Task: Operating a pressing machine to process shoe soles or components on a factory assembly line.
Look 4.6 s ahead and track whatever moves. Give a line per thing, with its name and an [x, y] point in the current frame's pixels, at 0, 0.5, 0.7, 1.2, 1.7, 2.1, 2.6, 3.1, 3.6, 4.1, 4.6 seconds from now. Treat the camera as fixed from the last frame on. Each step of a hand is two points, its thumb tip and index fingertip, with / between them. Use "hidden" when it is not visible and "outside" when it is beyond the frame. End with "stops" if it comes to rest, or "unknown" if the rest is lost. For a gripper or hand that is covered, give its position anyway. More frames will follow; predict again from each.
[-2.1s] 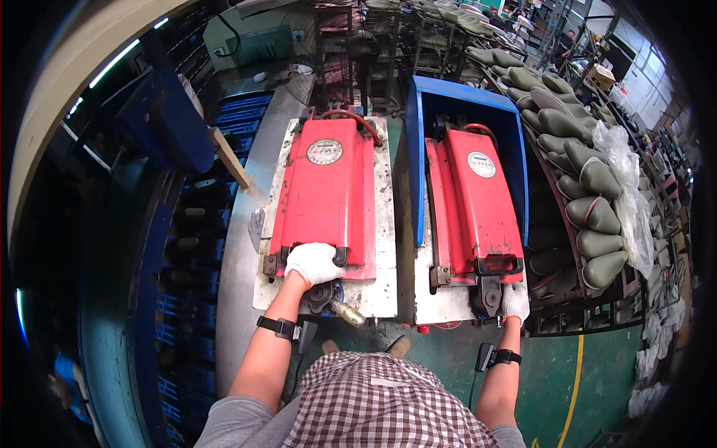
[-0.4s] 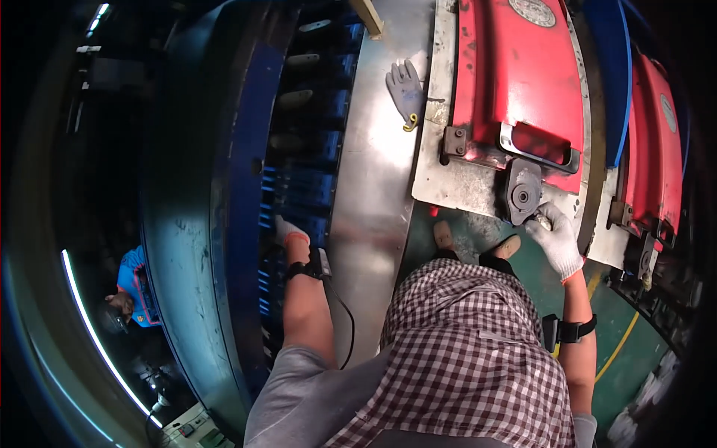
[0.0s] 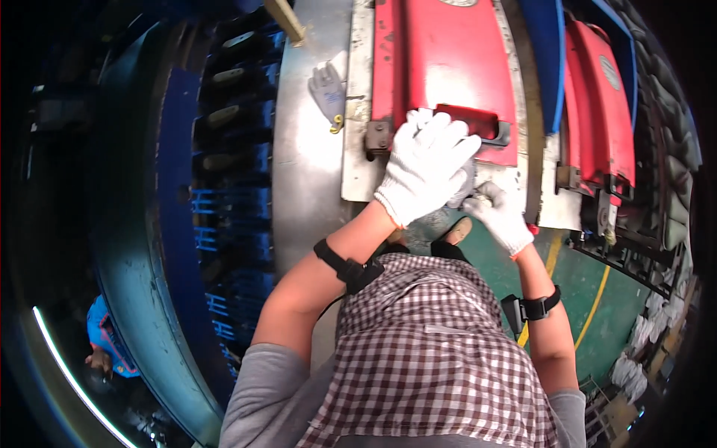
red press lid: [448, 62] [452, 57] [462, 54] [519, 7] outside stops
brass-handled locking lever: [477, 202] [431, 232] [426, 214] [432, 222] stops
black shoe on a last: hidden hidden hidden [435, 76] [434, 95] [286, 178] [235, 192] [232, 193] [232, 193] [232, 193] hidden
black shoe on a last: hidden hidden hidden hidden hidden hidden hidden [229, 250] [247, 262] [357, 130] [447, 66]
left hand: [458, 169]/[467, 137] [477, 146]/[469, 133] [490, 131]/[481, 121] unknown
right hand: [465, 205]/[473, 199] [439, 205]/[421, 226] [418, 227]/[413, 233] [427, 92]/[452, 53] [465, 92]/[454, 71] [405, 167]/[404, 124] [450, 154]/[447, 145] [453, 179]/[453, 148] [450, 170]/[450, 147] [380, 165]/[389, 117] [430, 75]/[456, 47]

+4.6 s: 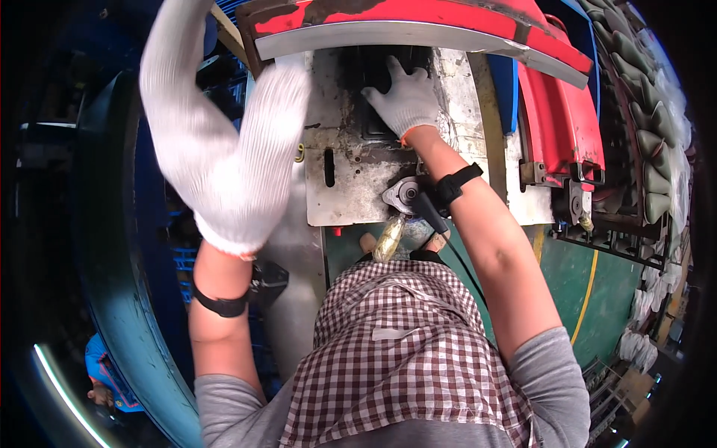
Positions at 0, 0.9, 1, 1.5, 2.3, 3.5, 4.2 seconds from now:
red press lid: [420, 25] [400, 61] [401, 71] [380, 74] [402, 82] stops
red press lid: [560, 123] [560, 123] [560, 123] [560, 123] [560, 123] [640, 40] [650, 72]
brass-handled locking lever: [389, 239] [389, 239] [389, 239] [412, 241] [466, 221] stops
brass-handled locking lever: [586, 223] [586, 223] [586, 223] [586, 223] [551, 220] [562, 237] [562, 237]
black shoe on a last: hidden hidden hidden hidden hidden [551, 106] [362, 193]
left hand: [283, 64]/outside [450, 130]/[429, 114] [440, 148]/[421, 136] [414, 160]/[394, 150] [513, 187]/[521, 163] unknown
right hand: [370, 93]/[395, 59] [415, 249]/[410, 243] [399, 252]/[390, 242] [413, 228]/[395, 236] [555, 214]/[550, 216] [562, 108]/[553, 104] [434, 238]/[405, 179]

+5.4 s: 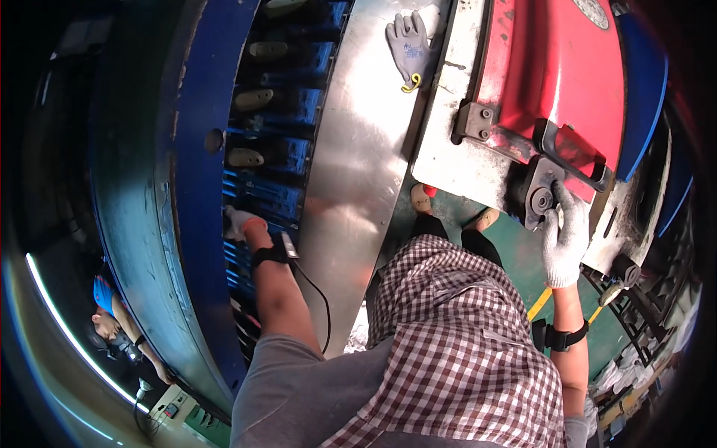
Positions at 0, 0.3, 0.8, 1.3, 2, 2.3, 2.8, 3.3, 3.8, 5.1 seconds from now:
red press lid: [560, 78] [560, 78] [560, 78] [560, 78] [560, 78] [560, 78] [560, 78] [560, 78] [560, 78] [550, 49]
red press lid: hidden hidden hidden hidden hidden hidden hidden [670, 177] [644, 154] [645, 151]
brass-handled locking lever: [609, 295] [609, 295] [609, 295] [609, 295] [609, 295] [609, 295] [609, 295] [609, 295] [631, 314] [628, 295]
black shoe on a last: hidden [237, 208] [268, 230] [515, 194] [655, 163] [654, 164] [649, 176] hidden hidden hidden
left hand: [204, 213]/[212, 212] [217, 211]/[229, 207] [262, 247]/[269, 232] [478, 308]/[483, 212] unknown
right hand: [554, 212]/[559, 182] [559, 211]/[562, 181] [551, 211]/[558, 182] [541, 302]/[566, 214] [638, 181]/[654, 168] [636, 179]/[653, 165] [645, 192]/[657, 187] [592, 281]/[584, 270] [609, 297]/[600, 288] [633, 250]/[632, 249]

